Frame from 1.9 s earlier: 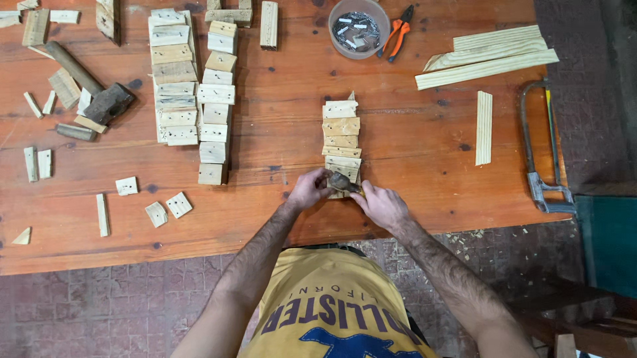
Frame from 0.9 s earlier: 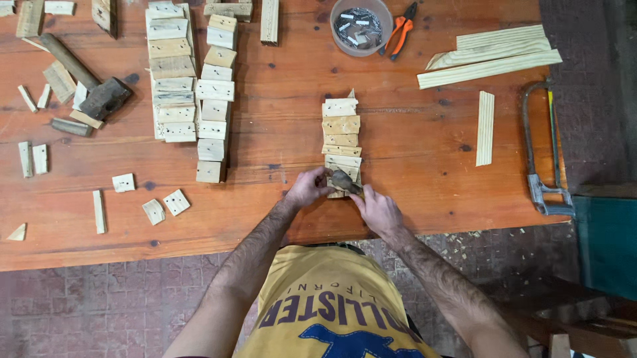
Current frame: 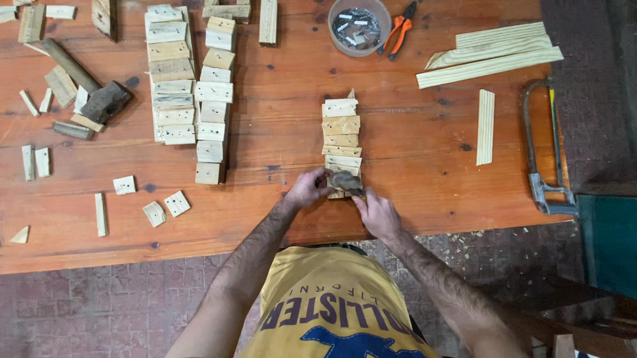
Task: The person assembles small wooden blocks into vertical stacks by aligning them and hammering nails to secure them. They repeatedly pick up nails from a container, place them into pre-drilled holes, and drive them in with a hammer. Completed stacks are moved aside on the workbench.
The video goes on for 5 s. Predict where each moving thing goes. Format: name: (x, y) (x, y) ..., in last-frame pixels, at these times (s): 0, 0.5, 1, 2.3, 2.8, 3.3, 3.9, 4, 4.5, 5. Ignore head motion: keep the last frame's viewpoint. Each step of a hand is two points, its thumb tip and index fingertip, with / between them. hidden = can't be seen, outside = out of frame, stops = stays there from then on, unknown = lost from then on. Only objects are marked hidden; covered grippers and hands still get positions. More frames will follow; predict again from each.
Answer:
ball-peen hammer with yellow handle: (358, 192) (359, 193) (374, 188) (403, 174) stops
left hand: (333, 192)/(332, 176) (333, 192)/(331, 176) (333, 193)/(334, 178) (373, 196)/(370, 196) (375, 199)/(373, 198) (372, 206)/(372, 205) (375, 208)/(376, 207) (366, 196)/(367, 192) (357, 188)/(359, 182) (358, 191)/(360, 187)
right hand: (354, 198)/(364, 195) (351, 200)/(363, 190) (364, 195)/(378, 186) (393, 178)/(407, 171) stops

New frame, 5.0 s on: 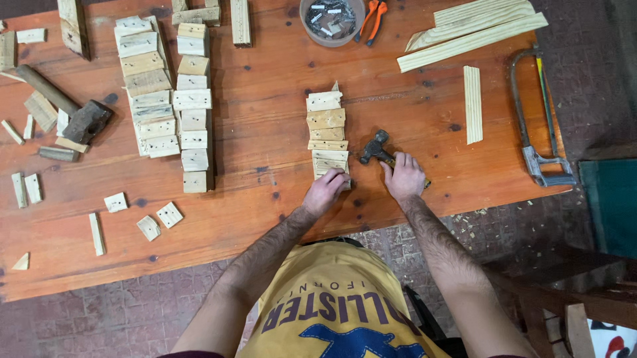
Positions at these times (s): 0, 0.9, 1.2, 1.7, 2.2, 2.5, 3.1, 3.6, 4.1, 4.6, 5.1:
ball-peen hammer with yellow handle: (390, 161) (389, 160) (390, 160) (390, 160) (390, 160) (390, 159) (394, 150) (370, 159) (364, 167) stops
short stack of nailed wooden slats: (327, 139) (327, 139) (329, 139) (332, 138) (332, 138) (325, 125) (321, 116) stops
left hand: (347, 183)/(348, 179) (348, 183)/(349, 179) (349, 186)/(350, 182) (344, 186)/(350, 177) (342, 194)/(342, 155) (344, 179)/(337, 140) (342, 171)/(336, 130) (343, 168)/(341, 137) stops
right hand: (381, 165)/(396, 157) (381, 165)/(396, 156) (381, 166)/(396, 157) (382, 165)/(396, 156) (383, 167)/(396, 156) (382, 164)/(396, 156) (386, 153)/(399, 151) (365, 166)/(373, 166) (359, 171)/(371, 171) stops

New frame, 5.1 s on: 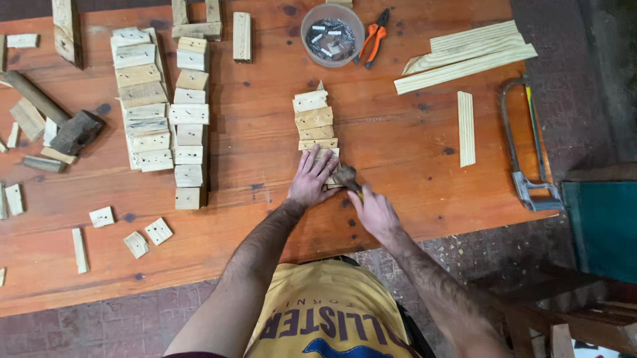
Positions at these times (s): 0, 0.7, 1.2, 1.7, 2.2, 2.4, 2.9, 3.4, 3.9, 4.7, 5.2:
ball-peen hammer with yellow handle: (357, 190) (360, 190) (363, 191) (403, 160) stops
short stack of nailed wooden slats: (317, 138) (318, 138) (319, 138) (318, 137) (318, 138) (317, 140) (317, 140) (318, 142) (320, 148) (279, 134) (253, 124)
left hand: (338, 190)/(338, 159) (340, 190)/(340, 160) (342, 189)/(341, 160) (344, 189)/(342, 179) (344, 185)/(340, 180) (343, 186)/(340, 180) (310, 158)/(297, 149) (316, 143)/(311, 149) (305, 145)/(302, 151) (261, 165)/(267, 166) (243, 164)/(244, 166)
right hand: (350, 194)/(363, 193) (348, 196)/(362, 195) (352, 197)/(365, 194) (395, 165)/(408, 158) (395, 159)/(408, 154) (394, 160)/(407, 153) (333, 158)/(338, 151) (332, 151)/(336, 150) (328, 154)/(327, 157) (285, 153)/(289, 140) (260, 140)/(267, 129)

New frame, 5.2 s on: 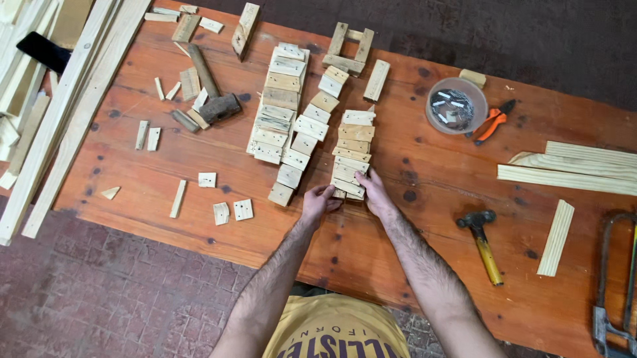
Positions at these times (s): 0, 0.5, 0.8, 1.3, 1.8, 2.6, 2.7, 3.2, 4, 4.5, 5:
short stack of nailed wooden slats: (353, 154) (351, 148) (351, 147) (348, 143) stops
left hand: (333, 185)/(330, 186) (329, 183)/(324, 181) (331, 181)/(326, 178) (333, 178)/(323, 173) (333, 180)/(324, 172) (336, 188)/(328, 176) (335, 188)/(328, 176) (331, 190)/(327, 178) (332, 206)/(329, 204) stops
right hand: (355, 170)/(362, 162) (352, 169)/(363, 162) (351, 170)/(360, 159) (353, 173)/(364, 156) (351, 176)/(362, 160) (350, 176)/(360, 159) (350, 176)/(360, 159) (350, 175)/(358, 160) (372, 130)/(381, 124) (355, 92)/(360, 80) (381, 98)/(379, 88)

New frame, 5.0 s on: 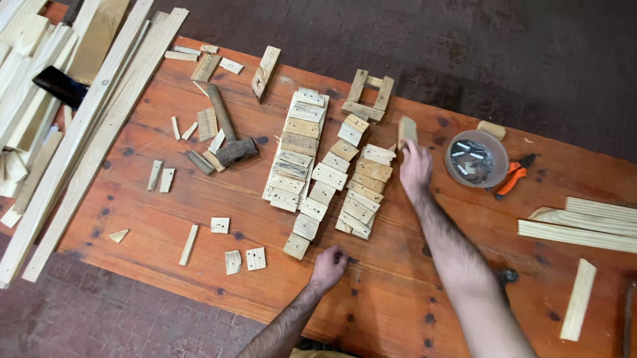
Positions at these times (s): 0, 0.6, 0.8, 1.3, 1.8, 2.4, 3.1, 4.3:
rectangular wooden block: (407, 136) (412, 238) (405, 251) (399, 260) (405, 269) stops
square wooden tile with holes: (256, 259) (256, 259) (256, 259) (256, 259) (256, 259) (256, 259) (250, 258) (242, 234)
chipped wooden tile: (233, 262) (233, 262) (233, 262) (233, 262) (233, 262) (233, 262) (230, 257) (218, 219)
left hand: (345, 258)/(346, 257) (380, 269)/(378, 259) (390, 269)/(388, 256) (391, 277)/(389, 265) (383, 276)/(386, 269) (297, 275)/(303, 269) (237, 266)/(223, 246) (218, 227)/(217, 211)
right hand: (405, 150)/(403, 141) (411, 272)/(405, 260) (407, 288)/(398, 274) (405, 302)/(408, 290) (399, 300)/(401, 296) (304, 288)/(302, 279) (251, 271)/(245, 244) (240, 234)/(248, 222)

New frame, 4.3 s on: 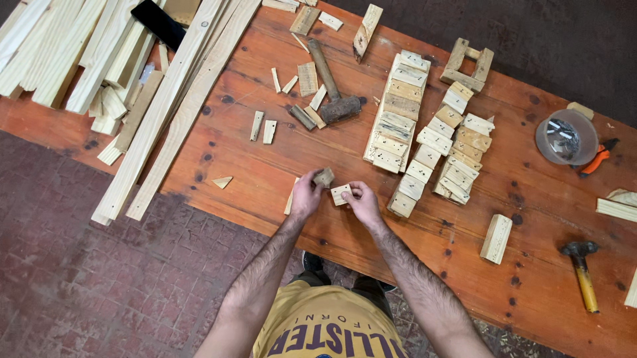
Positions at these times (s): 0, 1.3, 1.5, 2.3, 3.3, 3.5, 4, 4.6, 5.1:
square wooden tile with holes: (341, 195) (487, 238) (497, 236) (525, 228) (504, 225) (502, 226) (510, 228) stops
chipped wooden tile: (323, 178) (452, 234) (452, 233) (466, 227) stops
left hand: (323, 186)/(323, 169) (448, 233)/(455, 226) (445, 230)/(450, 223) (492, 225)/(484, 216) (491, 235)/(494, 214) (487, 234)/(491, 213) (499, 238)/(498, 213) (517, 202)/(520, 193) (554, 166)/(558, 164)
right hand: (343, 194)/(348, 184) (500, 242)/(500, 238) (510, 239)/(509, 235) (529, 238)/(535, 235) (511, 240)/(521, 222) (511, 240)/(519, 222) (513, 242)/(524, 224) (534, 231)/(540, 224) (573, 202)/(576, 198)

